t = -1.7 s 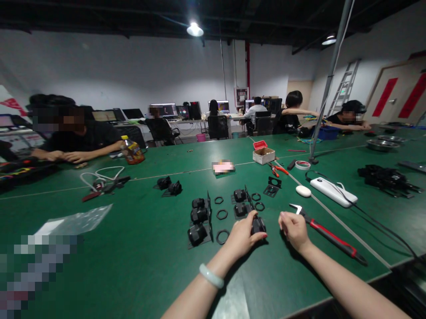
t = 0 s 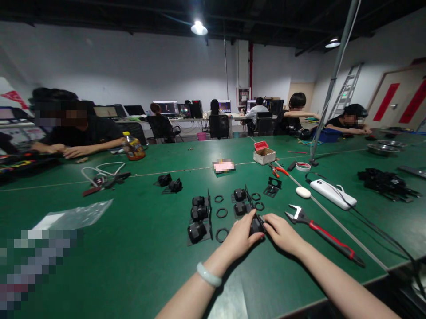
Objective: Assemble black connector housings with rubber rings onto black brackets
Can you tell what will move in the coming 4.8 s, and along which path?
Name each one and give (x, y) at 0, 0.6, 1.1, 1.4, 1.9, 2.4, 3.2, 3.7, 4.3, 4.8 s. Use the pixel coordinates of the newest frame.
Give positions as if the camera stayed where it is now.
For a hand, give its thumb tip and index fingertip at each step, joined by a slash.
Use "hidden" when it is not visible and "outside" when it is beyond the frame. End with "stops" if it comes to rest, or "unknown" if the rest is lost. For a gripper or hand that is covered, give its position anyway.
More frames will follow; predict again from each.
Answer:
black connector housing: (196, 231) (196, 231) (196, 231) (196, 231) (196, 231) (196, 231) (196, 231) (196, 231) (196, 231) (202, 224)
black ring: hidden hidden (263, 226) (264, 225) (265, 223) (265, 225) (267, 223) (270, 221) stops
left hand: (262, 236)/(258, 211) (252, 241)/(253, 224) (250, 234)/(254, 216) (252, 233)/(253, 214) (251, 234)/(251, 217) (259, 238)/(259, 221) (260, 232)/(258, 218) (261, 234)/(259, 221) (252, 227)/(254, 209) (208, 230)/(207, 222)
right hand: (266, 225)/(262, 225) (272, 227)/(269, 223) (269, 232)/(259, 222) (270, 230)/(259, 220) (270, 229)/(259, 216) (269, 231)/(260, 224) (270, 229)/(260, 221) (273, 228)/(262, 214) (278, 219)/(270, 207) (282, 211)/(275, 205)

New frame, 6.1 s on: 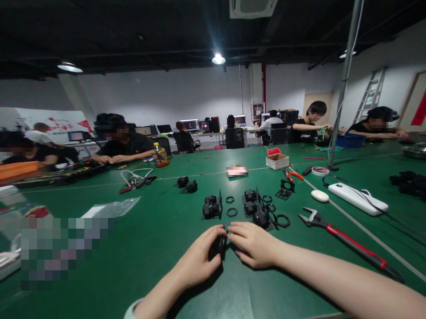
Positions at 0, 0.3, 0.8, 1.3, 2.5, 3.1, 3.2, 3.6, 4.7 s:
black connector housing: (214, 245) (215, 247) (219, 245) (221, 244) (243, 239) (238, 232) (240, 234) stops
black angle bracket: (224, 244) (223, 245) (227, 244) (228, 243) (249, 241) (253, 231) (253, 232) (254, 235) (252, 237)
black connector housing: (261, 218) (259, 216) (258, 209) (256, 203) stops
left hand: (215, 256)/(229, 236) (215, 254)/(229, 235) (218, 253)/(232, 235) (221, 251)/(234, 232) (244, 248)/(253, 230) (242, 242)/(242, 226) (244, 243)/(243, 227) (247, 243)/(247, 225) (251, 247)/(248, 224)
right hand: (240, 254)/(228, 239) (253, 238)/(247, 215) (247, 216)/(245, 201) (244, 253)/(232, 235) (261, 217)/(272, 200) (256, 247)/(246, 215) (257, 249)/(247, 215) (256, 254)/(248, 222) (257, 258)/(245, 226)

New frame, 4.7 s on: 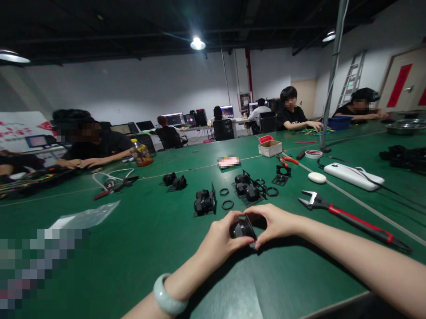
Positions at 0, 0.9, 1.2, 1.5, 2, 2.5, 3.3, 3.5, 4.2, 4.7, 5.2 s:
black connector housing: (240, 229) (241, 229) (241, 229) (242, 231) (243, 231) (246, 234) (229, 226) (219, 218) (235, 222) (253, 215) (248, 222)
black angle bracket: (251, 229) (250, 228) (250, 229) (251, 231) (251, 232) (254, 234) (235, 224) (226, 218) (241, 222) (259, 213) (254, 221)
black ring: hidden hidden hidden hidden hidden hidden (257, 222) (257, 222) (257, 224) (269, 209) (265, 212)
left hand: (251, 242)/(246, 216) (253, 241)/(246, 215) (254, 243)/(244, 211) (255, 244)/(243, 210) (259, 251)/(246, 209) (258, 250)/(251, 226) (239, 239)/(235, 217) (230, 228)/(225, 210) (246, 235)/(240, 214) (263, 223)/(256, 210) (258, 233)/(251, 214)
right hand: (260, 253)/(243, 219) (257, 254)/(242, 220) (259, 255)/(242, 218) (260, 245)/(249, 224) (257, 244)/(250, 227) (258, 242)/(251, 228) (255, 225)/(248, 219) (240, 235)/(232, 220) (256, 228)/(250, 218) (269, 219)/(256, 204) (265, 219)/(256, 207)

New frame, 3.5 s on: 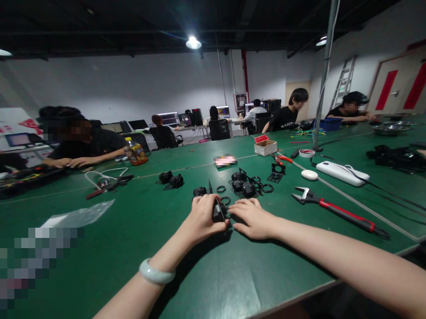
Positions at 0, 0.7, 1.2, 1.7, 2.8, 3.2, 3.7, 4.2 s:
black connector housing: (217, 213) (232, 216) (249, 209) (245, 217) stops
black angle bracket: (223, 213) (238, 216) (255, 208) (250, 216) (253, 220) stops
black ring: (252, 214) (250, 214) (258, 202) (259, 204) (255, 216) stops
left hand: (228, 221)/(223, 205) (243, 228)/(237, 209) (258, 217)/(252, 205) (253, 226)/(247, 209) (254, 232)/(249, 216) stops
right hand: (236, 228)/(229, 215) (252, 221)/(246, 212) (264, 213)/(252, 199) (260, 213)/(252, 202) (260, 228)/(251, 213) stops

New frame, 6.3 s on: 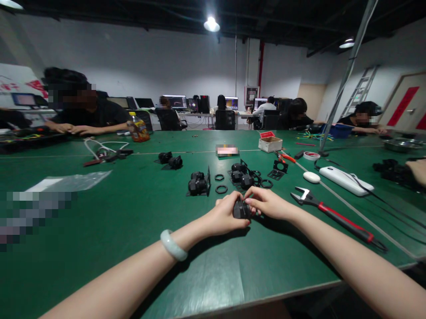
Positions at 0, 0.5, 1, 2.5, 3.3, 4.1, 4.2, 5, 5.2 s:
right hand: (247, 202)/(246, 203) (252, 213)/(247, 203) (251, 210)/(246, 206) (251, 211)/(247, 212) (253, 218)/(246, 204) (250, 210)/(246, 209) (250, 210)/(247, 211) (248, 203)/(252, 210) (246, 200)/(254, 210)

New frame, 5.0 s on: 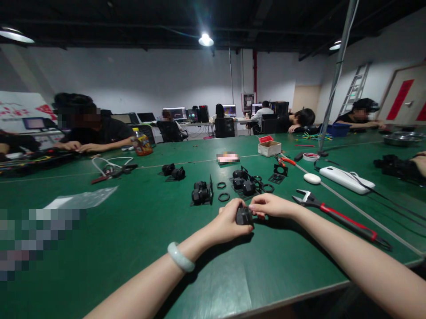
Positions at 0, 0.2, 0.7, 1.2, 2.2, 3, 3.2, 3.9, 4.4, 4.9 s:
right hand: (250, 209)/(255, 216) (249, 206)/(257, 215) (258, 224)/(249, 208) (253, 216)/(248, 211) (253, 216)/(250, 211) (256, 222)/(250, 209) (254, 217)/(249, 211) (256, 225)/(251, 208) (253, 216)/(250, 213) (256, 223)/(250, 208)

